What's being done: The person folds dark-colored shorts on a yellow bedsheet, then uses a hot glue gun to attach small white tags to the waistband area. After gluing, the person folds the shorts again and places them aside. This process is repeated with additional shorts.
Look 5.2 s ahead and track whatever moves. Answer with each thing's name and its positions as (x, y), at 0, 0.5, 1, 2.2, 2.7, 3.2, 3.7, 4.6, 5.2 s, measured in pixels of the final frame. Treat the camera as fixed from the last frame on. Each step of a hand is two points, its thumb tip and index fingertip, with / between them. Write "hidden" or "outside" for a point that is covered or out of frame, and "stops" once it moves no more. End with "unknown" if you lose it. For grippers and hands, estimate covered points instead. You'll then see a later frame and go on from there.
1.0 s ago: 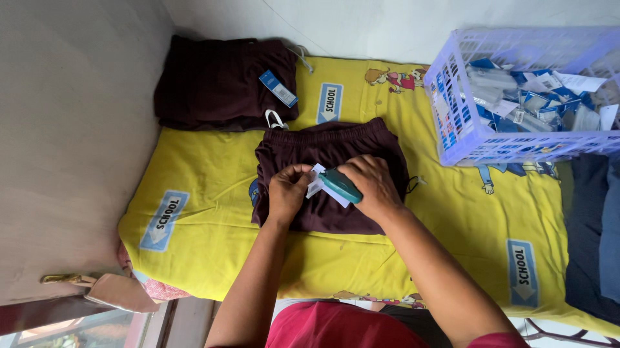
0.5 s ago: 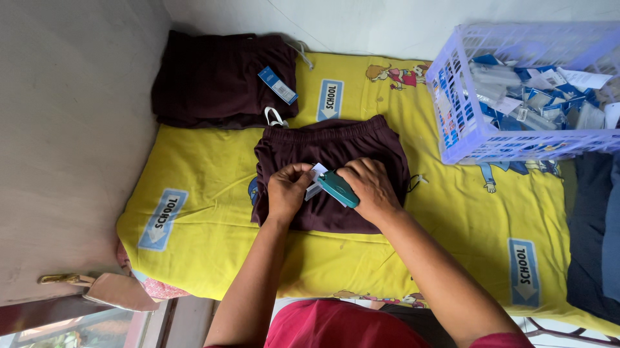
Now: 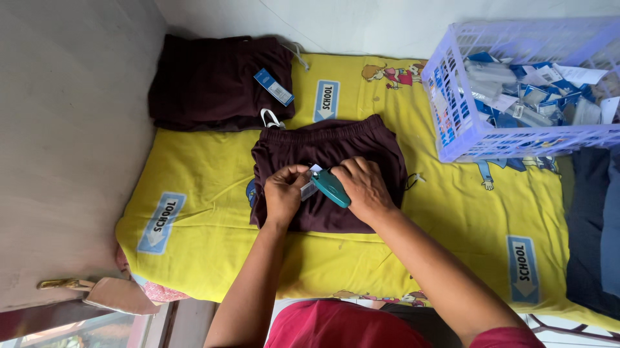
folded maroon shorts: (327, 174) (327, 174) (327, 174) (327, 174) (327, 174) (327, 174) (327, 175) (277, 164) (224, 73)
teal tagging gun: (332, 189) (329, 189) (328, 186) (330, 188) (354, 187) (416, 168) (453, 188) stops
white paper tag: (322, 178) (320, 178) hidden (324, 191) (336, 197) (334, 194) (334, 194) (286, 175) (227, 92)
left hand: (310, 173)/(309, 168) (310, 177)/(309, 172) (304, 176)/(312, 168) (316, 190)/(313, 169) (314, 186)/(316, 171) (310, 183)/(310, 168) (278, 175)/(258, 174) (227, 150)/(218, 134) (171, 47)/(139, 54)
right hand: (346, 188)/(332, 172) (344, 183)/(333, 172) (339, 180)/(332, 169) (336, 192)/(332, 174) (359, 197)/(354, 178) (423, 188)/(433, 160) (403, 176)/(414, 156) (318, 141)/(324, 131) (260, 49)/(274, 36)

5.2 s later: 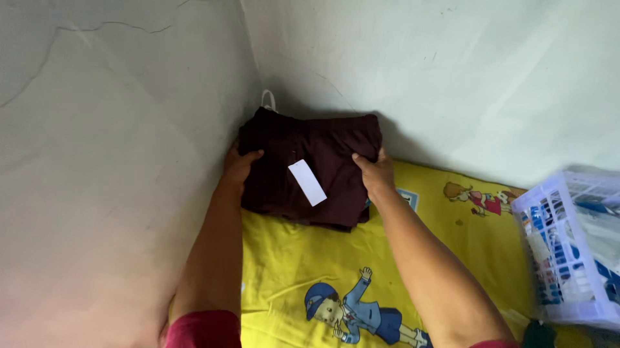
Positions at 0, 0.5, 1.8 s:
left hand: (273, 143)/(242, 138) (296, 156)/(287, 140) (309, 181)/(309, 166)
right hand: (349, 152)/(364, 141) (316, 165)/(328, 137) (411, 255)/(428, 231)

